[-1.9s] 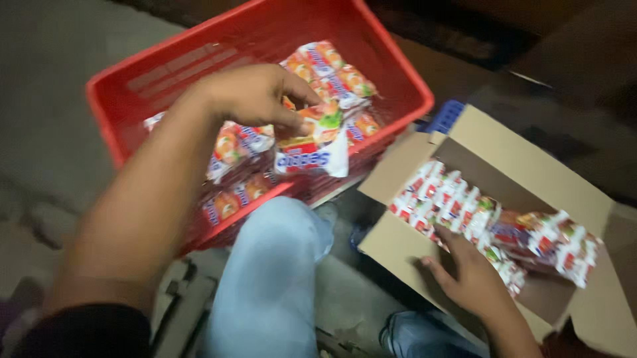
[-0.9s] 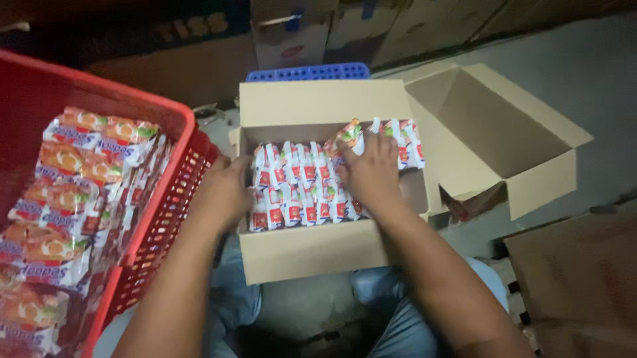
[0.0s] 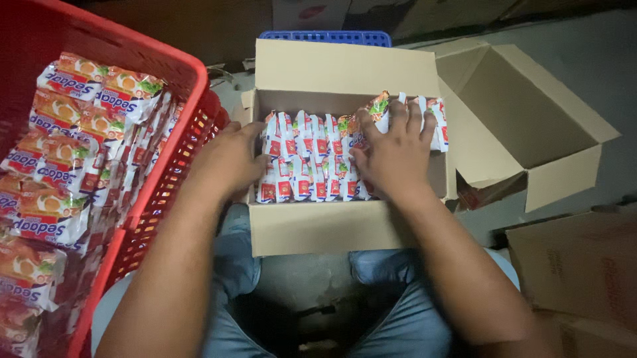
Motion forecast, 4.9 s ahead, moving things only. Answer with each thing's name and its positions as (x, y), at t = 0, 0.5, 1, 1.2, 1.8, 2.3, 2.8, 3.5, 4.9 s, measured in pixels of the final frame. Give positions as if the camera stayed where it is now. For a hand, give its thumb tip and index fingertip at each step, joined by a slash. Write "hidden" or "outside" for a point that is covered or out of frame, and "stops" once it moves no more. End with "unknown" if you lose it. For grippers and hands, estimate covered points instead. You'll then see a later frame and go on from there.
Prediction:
Sedaap noodle packet: hidden hidden hidden hidden (139, 295) (69, 234) (299, 192) (356, 118) (349, 124)
left hand: (265, 160)/(262, 130) (258, 150)/(257, 119) (44, 226)/(69, 214) (98, 307)/(105, 296) (122, 303)/(133, 298) outside/(10, 212) (282, 184)/(281, 126) (271, 147)/(261, 131) (65, 146)/(70, 127)
right hand: (354, 150)/(362, 113) (305, 231)/(300, 198) (311, 234)/(303, 188) (311, 231)/(298, 190) (326, 219)/(316, 185) (316, 230)/(304, 189) (318, 235)/(311, 169) (348, 141)/(347, 119) (316, 211)/(313, 175)

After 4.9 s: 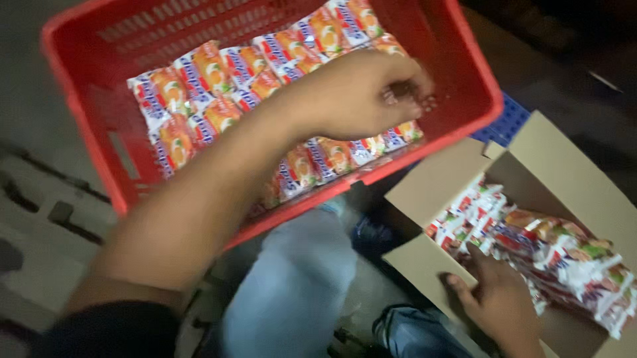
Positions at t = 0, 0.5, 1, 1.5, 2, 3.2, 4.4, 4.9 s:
Sedaap noodle packet: hidden (268, 183) (277, 177) (498, 163) (476, 266) (524, 222) stops
Sedaap noodle packet: hidden hidden hidden hidden hidden hidden (293, 168) (325, 131)
left hand: (414, 110)/(424, 97) (280, 189)/(278, 194) (262, 193)/(253, 187) (526, 161)/(530, 130) (520, 256)/(516, 254) (492, 207)/(488, 183) (294, 169)/(281, 184) (313, 139)/(304, 126)
right hand: (451, 278)/(468, 246) (458, 279)/(475, 237) (450, 273)/(465, 238) (484, 278)/(486, 249) (502, 320)/(540, 288) (457, 258)/(466, 239) (457, 264)/(486, 226) (452, 267)/(476, 230)

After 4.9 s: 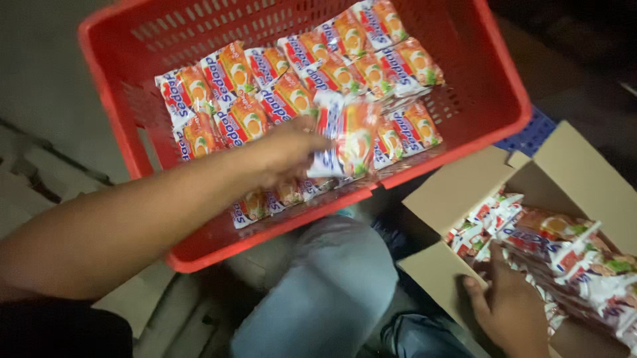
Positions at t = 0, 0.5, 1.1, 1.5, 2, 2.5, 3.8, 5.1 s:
Sedaap noodle packet: (343, 136) (589, 155) (583, 239) (530, 216) (527, 214) (523, 217) (523, 217) hidden
Sedaap noodle packet: hidden hidden hidden hidden hidden hidden (358, 143) (542, 215)
left hand: (333, 145)/(324, 131) (627, 209)/(563, 154) (520, 214)/(498, 190) (504, 223)/(495, 194) (510, 223)/(497, 194) (585, 219)/(590, 191) (356, 148)/(336, 154) (501, 214)/(490, 196)
right hand: (468, 278)/(493, 241) (540, 317)/outside (596, 281)/outside (522, 241)/(543, 218) (527, 249)/(548, 223) (457, 277)/(473, 253) (446, 281)/(470, 249) (526, 244)/(540, 214)

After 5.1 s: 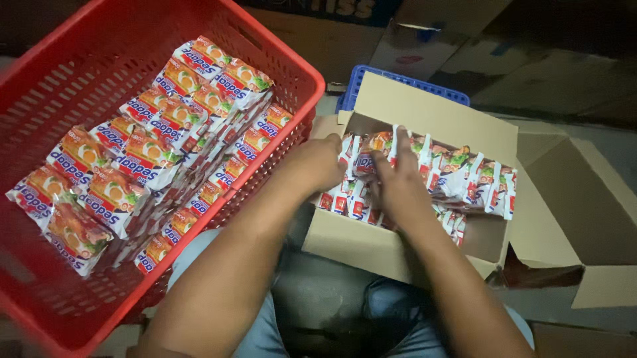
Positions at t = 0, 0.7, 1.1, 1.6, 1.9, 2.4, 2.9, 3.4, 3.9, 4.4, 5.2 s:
Sedaap noodle packet: hidden hidden hidden hidden (254, 155) (252, 151) (241, 133) (398, 139) (400, 141) (364, 140) (359, 148)
left hand: (344, 167)/(336, 156) (338, 163)/(337, 155) (340, 146)/(341, 135) (213, 138)/(228, 147) (203, 233)/(210, 237) (250, 154)/(247, 166) (238, 157)/(216, 124) (382, 151)/(358, 121) (337, 168)/(322, 139) (333, 174)/(329, 150) (337, 174)/(327, 154)
right hand: (378, 180)/(372, 152) (367, 172)/(366, 155) (353, 199)/(360, 172) (346, 228)/(354, 202) (349, 234)/(356, 203) (349, 233)/(353, 196) (343, 233)/(349, 201) (381, 236)/(444, 171) (405, 168)/(417, 138) (364, 167)/(359, 144) (370, 179)/(380, 143)

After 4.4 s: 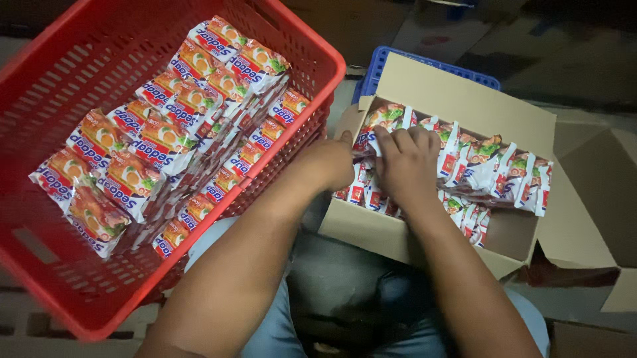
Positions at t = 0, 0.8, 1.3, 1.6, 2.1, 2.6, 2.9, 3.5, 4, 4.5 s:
Sedaap noodle packet: hidden hidden hidden (286, 114) (286, 114) (289, 115) (264, 99) (485, 217) (497, 227) (489, 228)
left hand: (348, 163)/(344, 137) (352, 162)/(342, 142) (308, 92)/(317, 73) (221, 151)/(229, 154) (231, 198)/(240, 198) (287, 115)/(284, 131) (272, 104)/(244, 106) (468, 216)/(438, 183) (343, 170)/(341, 142) (343, 168)/(339, 132)
right hand: (380, 156)/(376, 132) (387, 169)/(399, 131) (364, 240)/(365, 207) (369, 241)/(363, 209) (376, 237)/(368, 209) (377, 242)/(372, 212) (370, 243)/(363, 214) (468, 248)/(490, 215) (494, 234)/(493, 224) (485, 229)/(493, 220)

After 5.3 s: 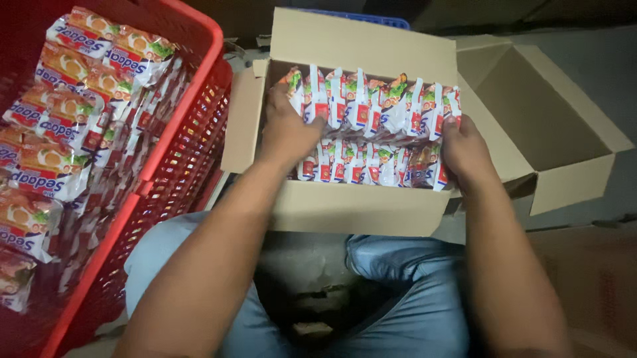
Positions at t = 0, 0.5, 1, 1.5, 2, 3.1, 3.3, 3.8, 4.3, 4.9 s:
Sedaap noodle packet: (290, 92) (289, 91) (279, 101) stops
Sedaap noodle packet: hidden hidden hidden hidden (185, 177) (120, 115) (289, 174) (464, 141) (421, 162) (409, 162)
left hand: (317, 120)/(283, 89) (320, 113)/(284, 81) (183, 66)/(190, 57) (159, 194)/(158, 193) (180, 173)/(195, 163) (78, 84)/(64, 57) (274, 138)/(275, 129) (265, 127)/(264, 118) (271, 139)/(270, 126) (273, 137)/(272, 120)
right hand: (439, 117)/(443, 117) (436, 118)/(441, 120) (444, 114)/(444, 101) (345, 192)/(349, 192) (343, 190)/(357, 185) (364, 181)/(360, 150) (368, 222)/(383, 142) (485, 177)/(497, 119) (410, 183)/(418, 154) (406, 184)/(414, 160)

